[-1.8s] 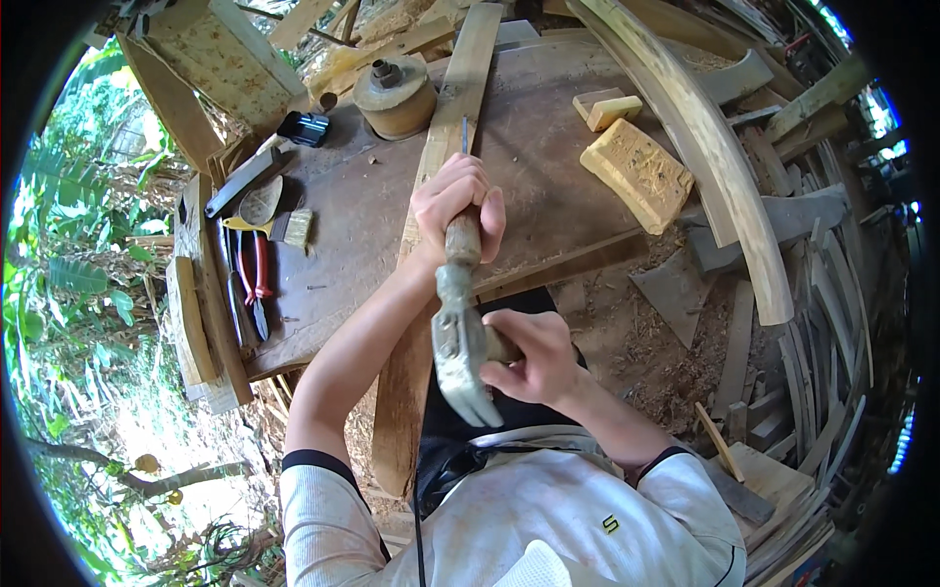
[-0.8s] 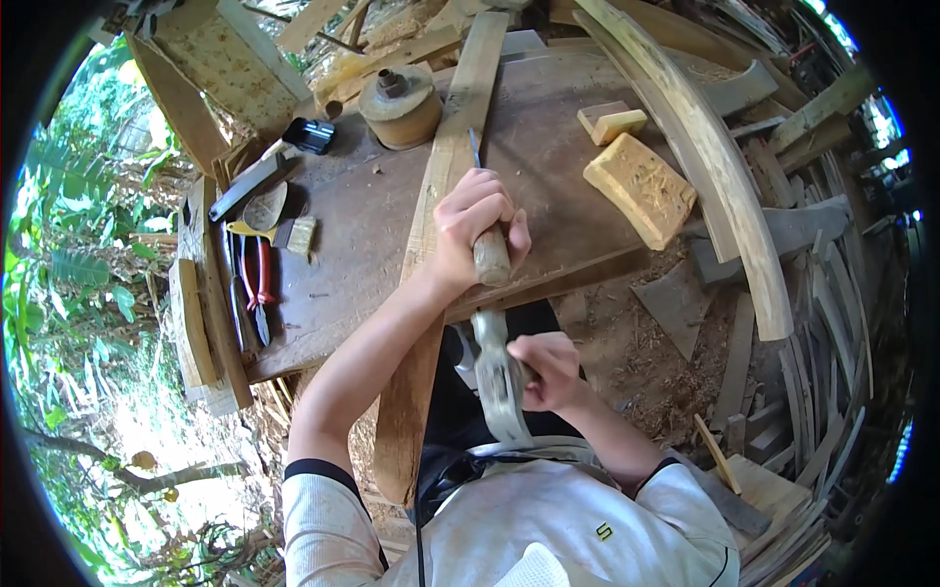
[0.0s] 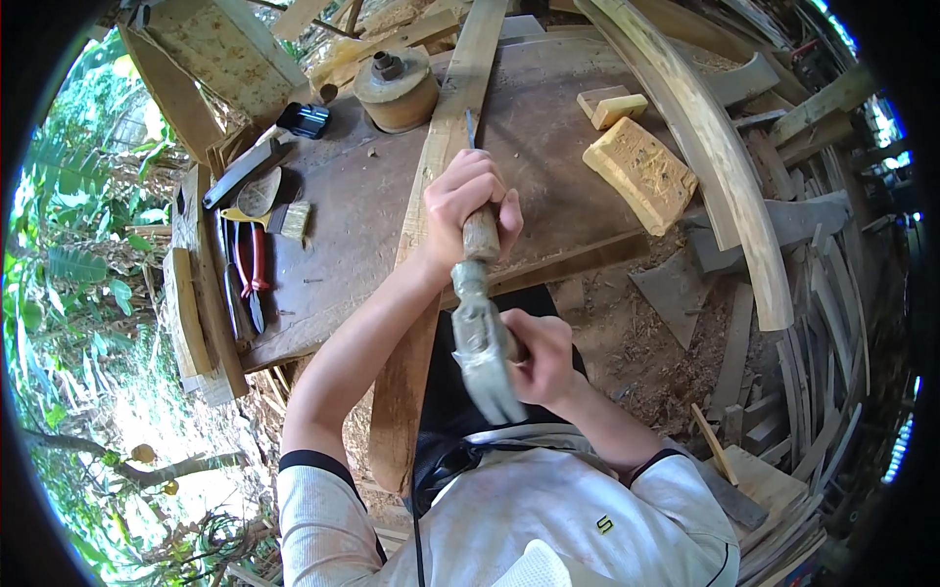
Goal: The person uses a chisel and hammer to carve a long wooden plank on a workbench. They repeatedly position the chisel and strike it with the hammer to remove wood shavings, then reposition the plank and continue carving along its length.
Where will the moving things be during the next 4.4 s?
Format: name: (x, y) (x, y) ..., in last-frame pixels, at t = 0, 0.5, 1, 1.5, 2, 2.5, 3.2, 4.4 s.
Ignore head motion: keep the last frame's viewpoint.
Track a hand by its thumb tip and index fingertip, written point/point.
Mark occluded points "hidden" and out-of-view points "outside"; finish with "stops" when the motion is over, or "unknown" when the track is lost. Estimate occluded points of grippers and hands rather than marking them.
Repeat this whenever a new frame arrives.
claw hammer with wooden handle: (491, 346) (497, 368) (566, 365) (585, 333) (481, 340) (523, 343) (488, 339) (511, 252)
wooden-handled chisel: (476, 194) (480, 202) (471, 297) (367, 215) (353, 181) (414, 96) (433, 85) (451, 80)
long curved wooden plank: (433, 198) (433, 198) (433, 198) (433, 198) (433, 198) (433, 198) (433, 198) (419, 254)
left hand: (506, 185)/(491, 202) (509, 199)/(495, 215) (504, 298)/(488, 315) (378, 193)/(370, 229) (335, 152)/(339, 155) outside/(420, 35) outside/(427, 4) (449, 3)/(434, 20)
right hand: (480, 382)/(497, 348) (484, 391)/(499, 351) (544, 372)/(545, 361) (566, 335)/(554, 335) (469, 353)/(467, 339) (507, 350)/(496, 342) (484, 346)/(468, 301) (530, 169)/(497, 210)

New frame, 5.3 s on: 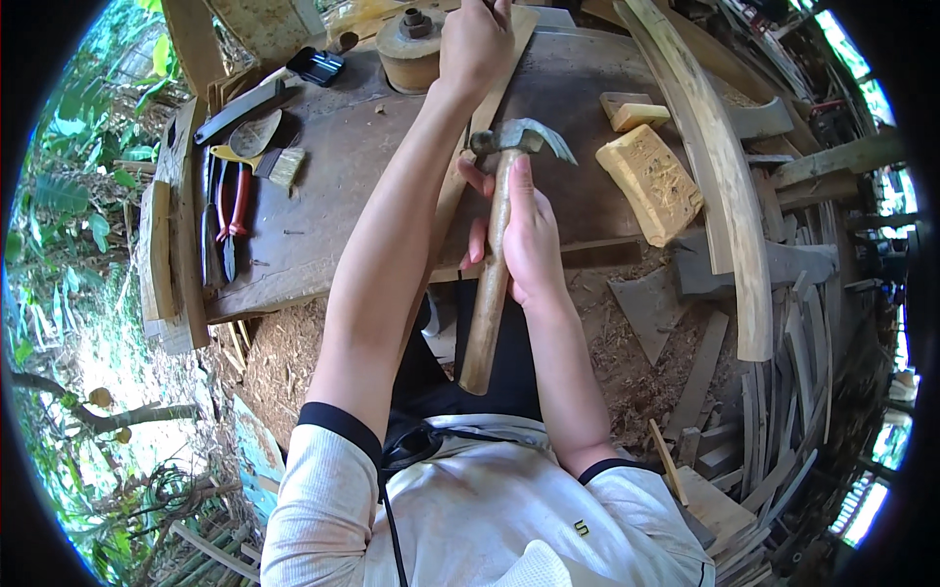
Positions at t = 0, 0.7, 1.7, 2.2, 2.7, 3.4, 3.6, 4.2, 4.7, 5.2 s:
claw hammer with wooden handle: (499, 227) (501, 222) outside hidden hidden (616, 9) (671, 19) (592, 318) (547, 344) (537, 346)
wooden-handled chisel: (482, 51) (483, 58) (484, 65) (483, 70) (480, 67) (511, 52) (516, 9) (320, 364) (321, 340) (243, 409)
long curved wooden plank: (452, 198) (467, 174) (452, 181) (447, 183) (444, 183) (457, 168) (445, 157) (413, 201) (381, 228) (344, 245)
left hand: outside (517, 18)/(499, 37) (515, 23)/(498, 42) (515, 32)/(498, 48) (518, 21)/(496, 37) (540, 26)/(514, 27) outside (388, 379)/(331, 305) (352, 332)/(327, 305) (279, 439)/(257, 374)
right hand: (530, 152)/(486, 191) (530, 157)/(484, 192) outside outside outside/(588, 8) outside outside (593, 276)/(572, 254) (539, 323)/(527, 302) (530, 324)/(521, 313)

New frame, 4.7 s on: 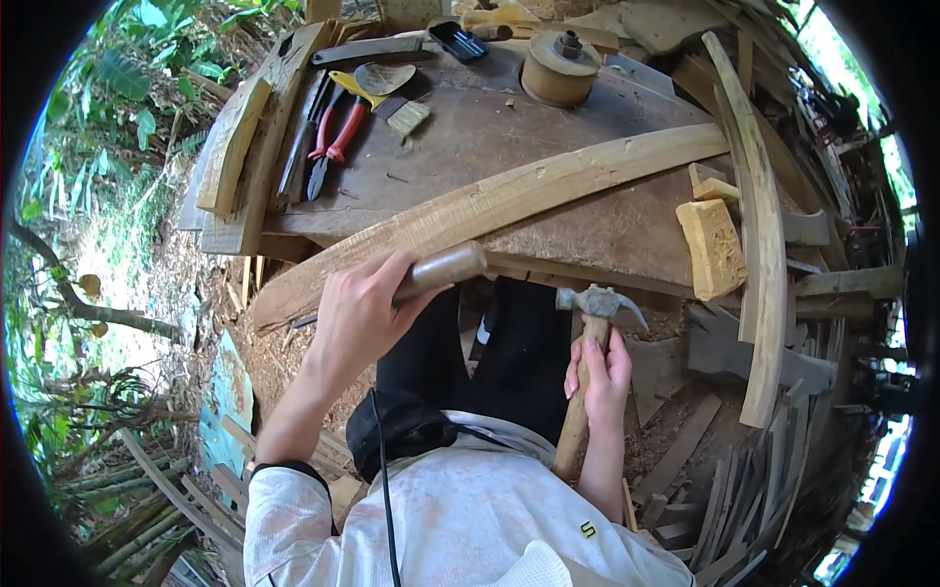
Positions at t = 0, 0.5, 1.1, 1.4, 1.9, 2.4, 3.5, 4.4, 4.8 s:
claw hammer with wooden handle: (590, 360) (581, 359) (575, 351) (574, 352) (582, 336) (588, 362) (558, 432) (523, 427) (537, 419)
wooden-handled chisel: (394, 286) (324, 313) (333, 282) (352, 301) (467, 325) (467, 318) (458, 283) (441, 265) (454, 264)
long curved wooden plank: (496, 203) (460, 163) stops
left hand: (428, 289)/(414, 254) (367, 353)/(346, 285) (373, 324)/(341, 252) (404, 323)/(376, 325) (509, 371)/(478, 355) (506, 359)/(478, 344) (498, 279)/(472, 284) (477, 258)/(450, 269) (490, 257)/(467, 268)
right hand: (590, 338)/(582, 318) (582, 337)/(574, 326) (572, 330)/(567, 313) (572, 331)/(567, 313) (581, 330)/(579, 313) (582, 372)/(584, 344) (511, 481)/(541, 401) (485, 424)/(510, 399) (482, 459)/(514, 385)

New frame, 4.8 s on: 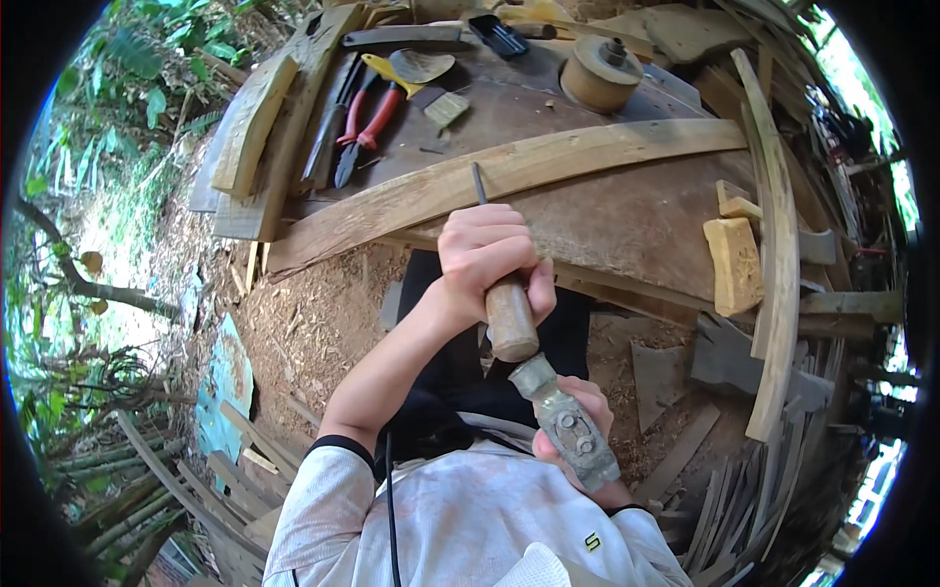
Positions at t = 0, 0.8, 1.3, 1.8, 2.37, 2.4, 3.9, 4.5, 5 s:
claw hammer with wooden handle: (568, 426) (618, 356) (568, 436) (577, 416) (588, 420) (588, 421) (622, 359) (599, 331) (591, 237)
wooden-handled chisel: (498, 267) (508, 254) (490, 258) (509, 258) (516, 256) (516, 255) (535, 271) (513, 280) (422, 202)
left hand: (535, 262)/(513, 272) (544, 248)/(520, 256) (530, 256)/(504, 260) (546, 295)/(523, 270) (551, 297)/(532, 272) (553, 296)/(533, 272) (575, 320)/(555, 297) (551, 324)/(529, 304) (479, 192)/(452, 186)
right hand: (511, 464)/(547, 392) (592, 363)/(582, 349) (519, 494)/(554, 408) (540, 459)/(565, 396) (550, 429)/(561, 395) (548, 430)/(563, 396) (633, 366)/(599, 341) (612, 323)/(585, 307) (570, 192)/(558, 179)

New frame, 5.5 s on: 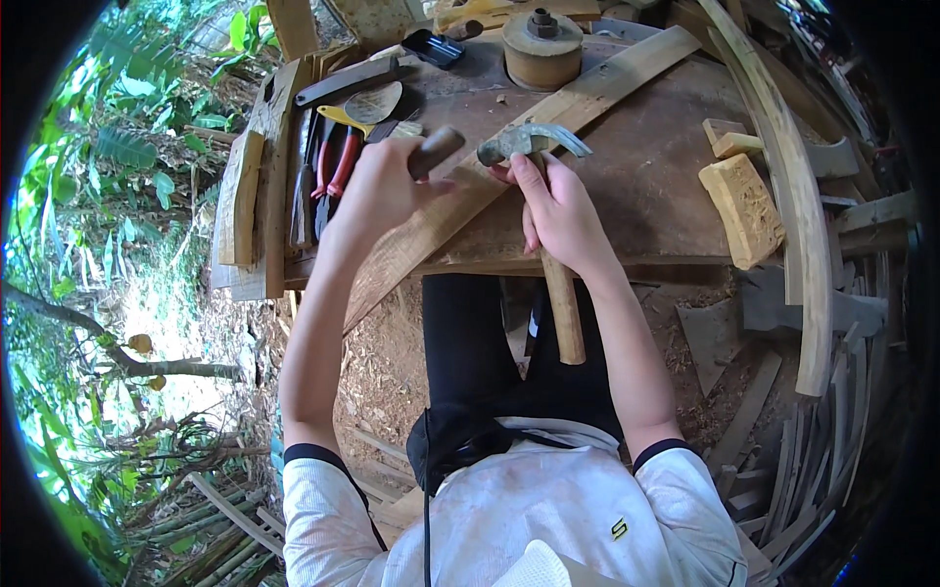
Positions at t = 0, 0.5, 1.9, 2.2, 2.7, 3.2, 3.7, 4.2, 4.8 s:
claw hammer with wooden handle: (546, 220) (548, 223) (620, 222) (683, 281) (672, 367) (646, 388) (627, 382) (620, 364) (616, 361)
wooden-handled chisel: (394, 173) (384, 171) (578, 178) (588, 207) (589, 200) (591, 194) stops
long curved wooden plank: (477, 179) (476, 181) (533, 129) stops
left hand: (452, 184)/(426, 168) (441, 150)/(411, 158) (631, 212)/(601, 191) (629, 258)/(601, 225) (635, 217)/(602, 215) (632, 203)/(600, 207) (636, 208)/(604, 209) (638, 209)/(607, 207) (636, 227)/(621, 218)
right hand: (520, 157)/(508, 176) (516, 157)/(505, 176) (687, 192)/(645, 174) (736, 266)/(689, 238) (664, 409)/(644, 344) (602, 419)/(617, 365) (589, 395)/(607, 359) (587, 362)/(608, 339) (589, 390)/(611, 345)

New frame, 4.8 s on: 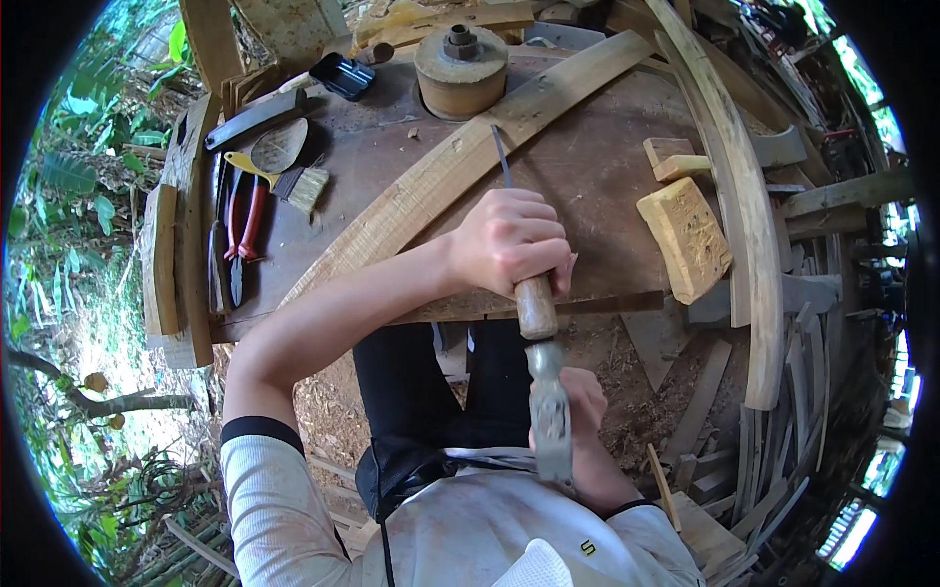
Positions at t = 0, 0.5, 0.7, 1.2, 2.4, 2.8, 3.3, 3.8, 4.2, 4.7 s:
claw hammer with wooden handle: (549, 411) (569, 414) (566, 407) (576, 421) (583, 438) (558, 411) (566, 394) stops
wooden-handled chisel: (521, 241) (533, 240) (532, 237) (534, 234) (527, 234) (528, 231) (528, 239) (377, 214) (368, 184) (405, 151)
left hand: (566, 274)/(548, 269) (559, 289)/(552, 272) (559, 288)/(552, 270) (560, 282)/(553, 266) (574, 266)/(540, 265) (570, 259)/(541, 259) (577, 273)/(543, 265) (437, 234)/(409, 193) (405, 213)/(405, 177) (434, 168)/(429, 134)
right hand: (523, 442)/(543, 395) (537, 409)/(552, 395) (538, 410)/(553, 393) (543, 425)/(556, 395) (552, 440)/(562, 419) (529, 412)/(543, 382) (552, 404)/(541, 377) (582, 395)/(555, 369) (578, 392)/(556, 370) (572, 388)/(553, 370)

